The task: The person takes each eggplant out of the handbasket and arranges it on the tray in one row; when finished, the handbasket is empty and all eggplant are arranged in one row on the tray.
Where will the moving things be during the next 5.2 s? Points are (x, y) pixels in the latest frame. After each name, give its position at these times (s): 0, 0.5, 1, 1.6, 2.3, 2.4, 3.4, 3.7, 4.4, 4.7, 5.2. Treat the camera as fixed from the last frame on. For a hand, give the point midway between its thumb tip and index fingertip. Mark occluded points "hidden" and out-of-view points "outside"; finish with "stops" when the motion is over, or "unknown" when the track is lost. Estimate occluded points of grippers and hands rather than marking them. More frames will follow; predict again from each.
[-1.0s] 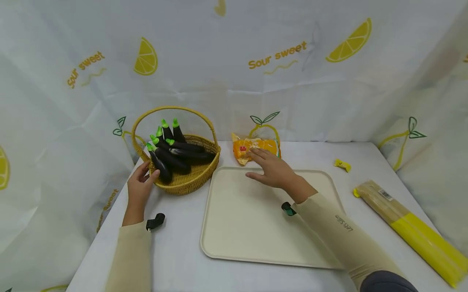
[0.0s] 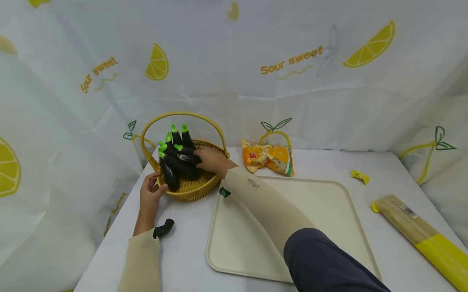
eggplant with dark stem: (192, 160) (185, 152) (210, 152) (230, 193) (229, 200) (229, 200) (222, 214) stops
eggplant with green stem: (176, 157) (176, 157) (176, 157) (176, 157) (176, 157) (176, 157) (176, 157) (175, 159) (177, 159) (191, 158) (234, 174)
right hand: (199, 161) (192, 153) (215, 149) (237, 180) (236, 185) (235, 184) (191, 163) (179, 163) (181, 159) (196, 153) (239, 165)

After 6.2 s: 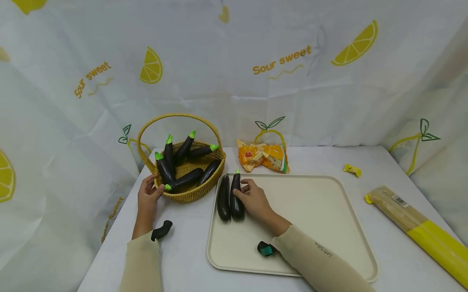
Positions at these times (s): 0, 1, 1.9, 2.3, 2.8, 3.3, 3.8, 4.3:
eggplant with green stem: (236, 198) (245, 202) stops
eggplant with green stem: (186, 179) (186, 179) (180, 182) (180, 167) (201, 156) (234, 163) (261, 179) (258, 198)
right hand: (242, 186) (206, 170) (186, 181) (183, 167) (205, 154) (238, 157) (268, 169) (263, 185)

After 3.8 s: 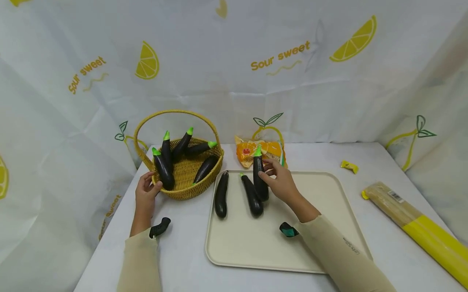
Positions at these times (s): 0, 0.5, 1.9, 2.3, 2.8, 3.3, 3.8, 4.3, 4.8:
eggplant with green stem: (260, 176) (256, 194) (248, 200) (249, 204) stops
eggplant with green stem: (205, 169) (205, 169) (205, 169) (205, 169) (204, 172) (201, 172) (193, 168) (193, 160) (223, 159)
right hand: (266, 166) (261, 182) (251, 182) (227, 168) (201, 165) (204, 168) (200, 168) (200, 160) (224, 154)

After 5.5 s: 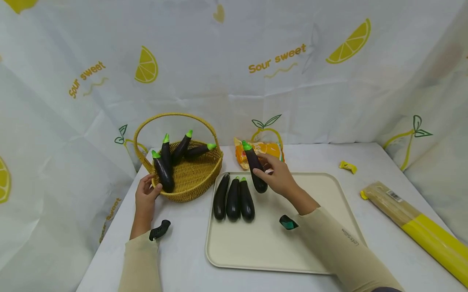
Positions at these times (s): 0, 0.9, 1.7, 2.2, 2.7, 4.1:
eggplant with green stem: (255, 168) (262, 190) (259, 198) (254, 193) stops
eggplant with green stem: (197, 151) (197, 151) (197, 151) (197, 151) (198, 151) (188, 149)
right hand: (260, 163) (266, 184) (263, 187) (239, 172) (205, 154) (194, 135)

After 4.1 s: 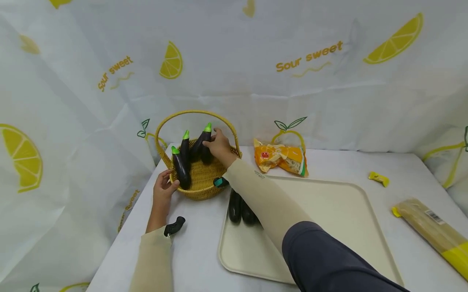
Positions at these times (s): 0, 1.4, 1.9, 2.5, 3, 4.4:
eggplant with green stem: (207, 147) (246, 170) (289, 186) (298, 213) (298, 201) (298, 201)
eggplant with green stem: (197, 147) (197, 147) (197, 147) (197, 147) (197, 147) (208, 155)
right hand: (214, 133) (250, 152) (292, 165) (295, 186) (295, 181) (214, 154)

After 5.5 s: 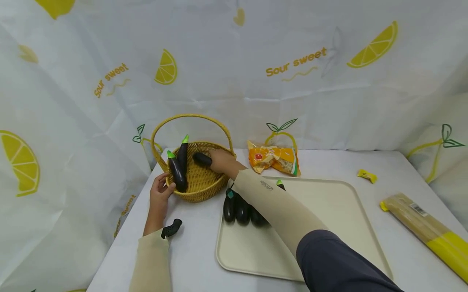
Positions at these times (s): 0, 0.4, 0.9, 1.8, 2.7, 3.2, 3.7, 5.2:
eggplant with green stem: (205, 161) (205, 159) (205, 160) (248, 162) (299, 179) (298, 201) stops
right hand: (215, 159) (212, 149) (207, 146) (252, 140) (307, 154) (301, 176) (302, 180) (188, 166)

